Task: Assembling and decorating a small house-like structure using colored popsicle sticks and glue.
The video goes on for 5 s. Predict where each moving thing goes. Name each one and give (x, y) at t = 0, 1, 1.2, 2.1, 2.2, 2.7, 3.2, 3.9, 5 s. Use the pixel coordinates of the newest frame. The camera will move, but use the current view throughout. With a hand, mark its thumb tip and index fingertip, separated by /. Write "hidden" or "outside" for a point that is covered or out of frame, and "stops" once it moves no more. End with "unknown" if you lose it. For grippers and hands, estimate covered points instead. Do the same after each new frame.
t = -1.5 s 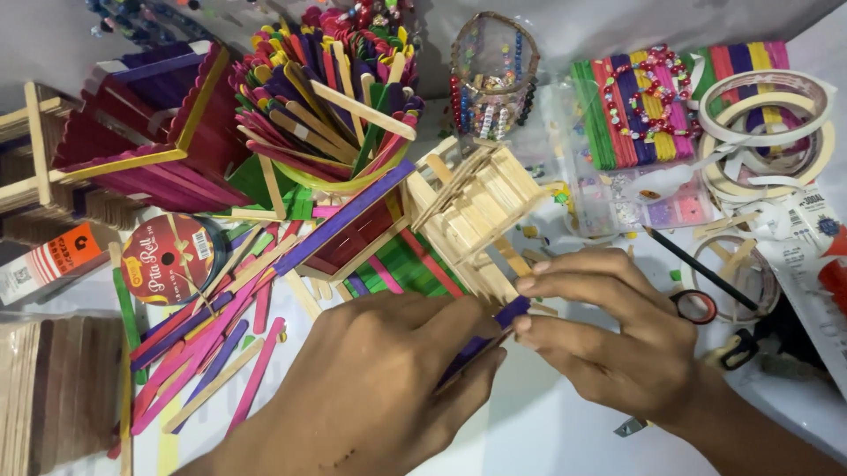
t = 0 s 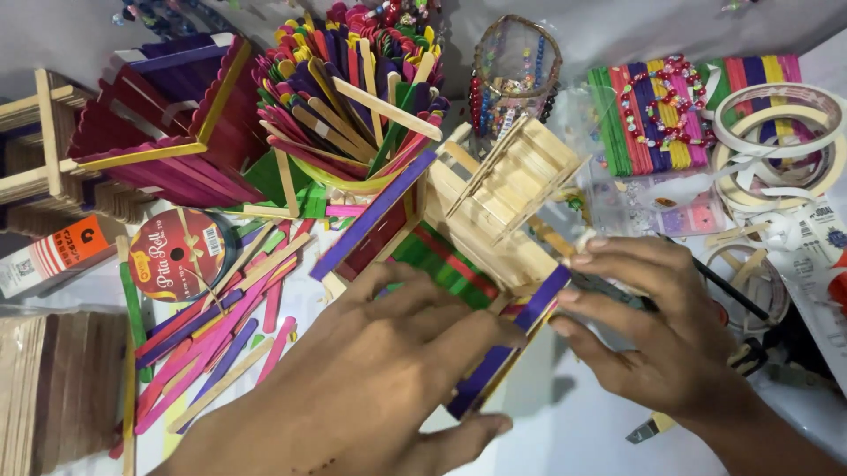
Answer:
popsicle stick house with yellow panel: (450, 264) (453, 273) (464, 274) (520, 411) (524, 419) (611, 400) (535, 302) (508, 298) (564, 301)
small white glue bottle: (675, 193) (675, 193) (675, 193) (675, 193) (675, 193) (675, 193) (697, 237) (747, 205) (787, 407)
left hand: (496, 419)/(501, 344) (492, 376)/(483, 392) (514, 369)/(498, 392) outside/(588, 328) (509, 395)/(566, 329) (617, 324)/(658, 264) (444, 398)/(430, 328) (529, 448)/(559, 396) (624, 409)/(596, 389)
right hand: (557, 320)/(565, 294) (560, 321)/(558, 280) (562, 326)/(566, 268) (666, 327)/(664, 296) (697, 305)/(719, 263) (642, 237)/(692, 238) (680, 265)/(674, 241) (719, 243)/(694, 220) (786, 428)/(764, 370)

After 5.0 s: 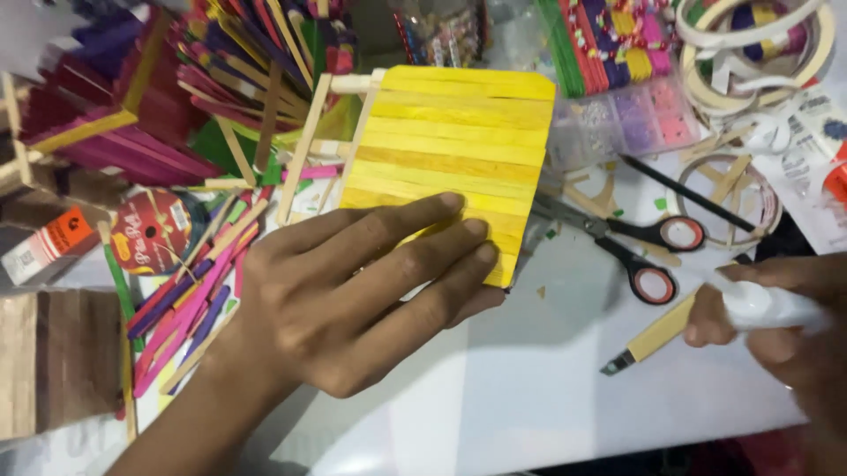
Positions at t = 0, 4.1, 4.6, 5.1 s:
popsicle stick house with yellow panel: (437, 178) (387, 97) (388, 93) (364, 79)
left hand: (511, 282)/(481, 266) (470, 177)/(450, 170) (468, 178)/(452, 166) (429, 176)/(426, 162)

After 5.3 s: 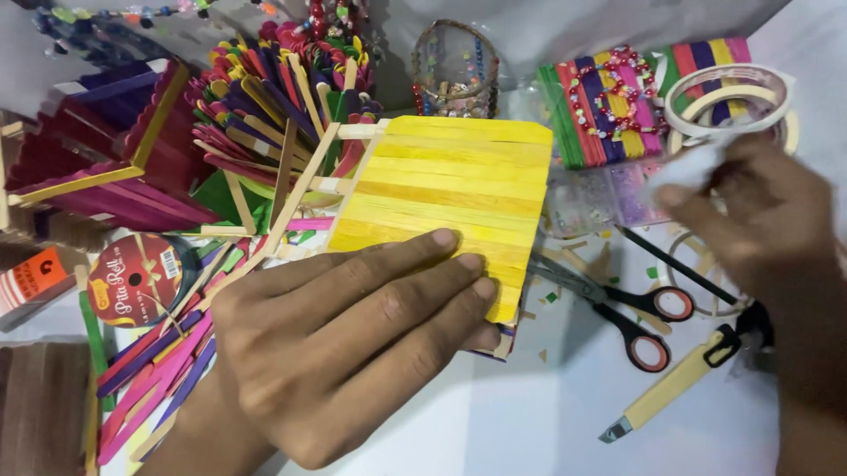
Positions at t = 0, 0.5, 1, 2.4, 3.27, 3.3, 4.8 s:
popsicle stick house with yellow panel: (430, 214) (431, 218) (438, 222) (438, 229) (438, 224) (439, 225) (457, 239)
small white glue bottle: (688, 169) (619, 188) stops
left hand: (503, 325)/(486, 299) (498, 337)/(496, 314) (482, 347)/(498, 314) (488, 338)/(513, 335) (498, 333)/(524, 321) (499, 333)/(525, 321) (529, 347)/(530, 351)
right hand: (664, 201)/(681, 194) (607, 219)/(620, 178) (612, 223)/(634, 207) (518, 343)/(531, 327) (524, 339)/(524, 326) (525, 338)/(524, 329) (554, 311)/(523, 320)

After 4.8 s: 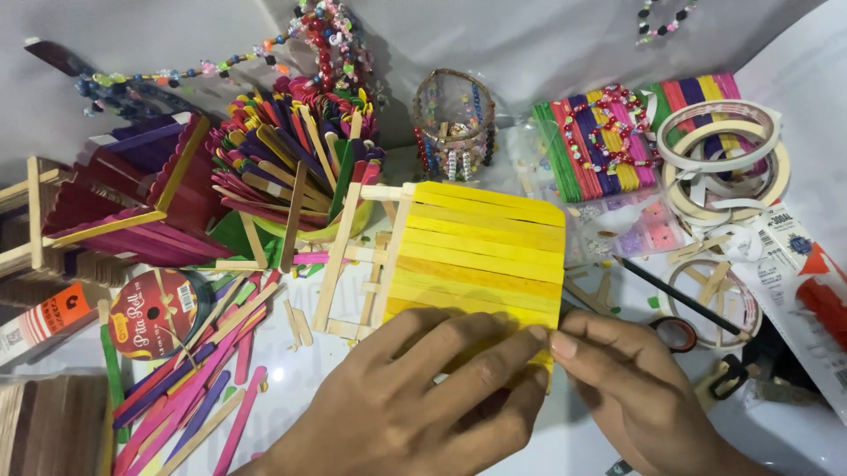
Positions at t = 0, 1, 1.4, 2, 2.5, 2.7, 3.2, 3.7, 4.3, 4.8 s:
popsicle stick house with yellow panel: (461, 274) (457, 274) (453, 273) (457, 291) (476, 313) (479, 323) (496, 341) (497, 353) (500, 348) (503, 336)
left hand: (530, 382)/(530, 386) (520, 379)/(517, 391) (519, 381)/(511, 393) (525, 404)/(523, 415) (458, 373)/(471, 365) (458, 379)/(472, 375) (436, 405)/(428, 360) (386, 366)/(401, 339) (414, 349)/(419, 314) (406, 333)/(411, 295)
right hand: (557, 342)/(527, 351) (543, 375)/(502, 361) (542, 374)/(492, 362) (586, 398)/(551, 393) (587, 404)/(585, 383) (586, 423)/(583, 391) (609, 413)/(614, 389) (638, 393)/(641, 377) (641, 388)/(638, 355) (651, 330)/(656, 334)

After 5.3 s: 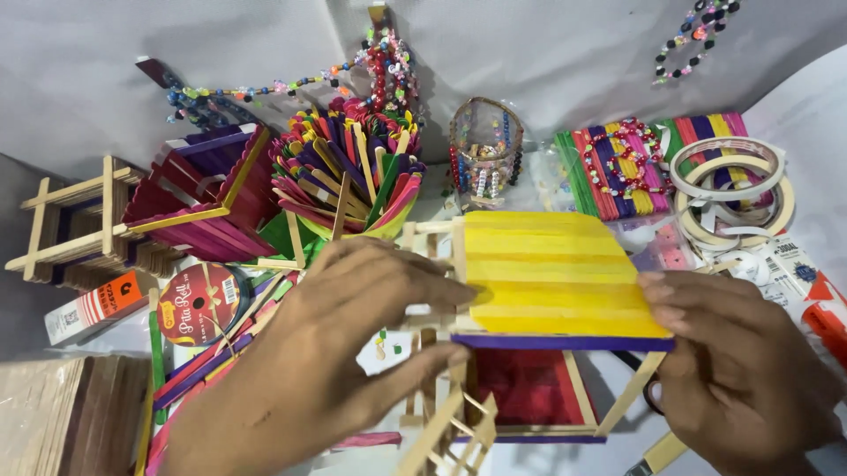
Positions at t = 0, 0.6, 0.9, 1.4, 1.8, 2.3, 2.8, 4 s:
popsicle stick house with yellow panel: (536, 320) (508, 331) (504, 328) (519, 345) (525, 337) (526, 326) (525, 320) (551, 317)
left hand: (466, 361)/(472, 297) (488, 388)/(467, 354) (532, 403)/(494, 366) (513, 411)/(533, 377) (544, 402)/(541, 374) (540, 380)/(529, 359) (538, 390)/(543, 341) (535, 351)/(601, 315)
right hand: (678, 333)/(663, 312) (675, 306)/(640, 297) (596, 344)/(592, 325) (606, 335)/(597, 327) (608, 335)/(598, 317) (610, 380)/(587, 344) (690, 336)/(663, 266) (644, 258)/(662, 229)

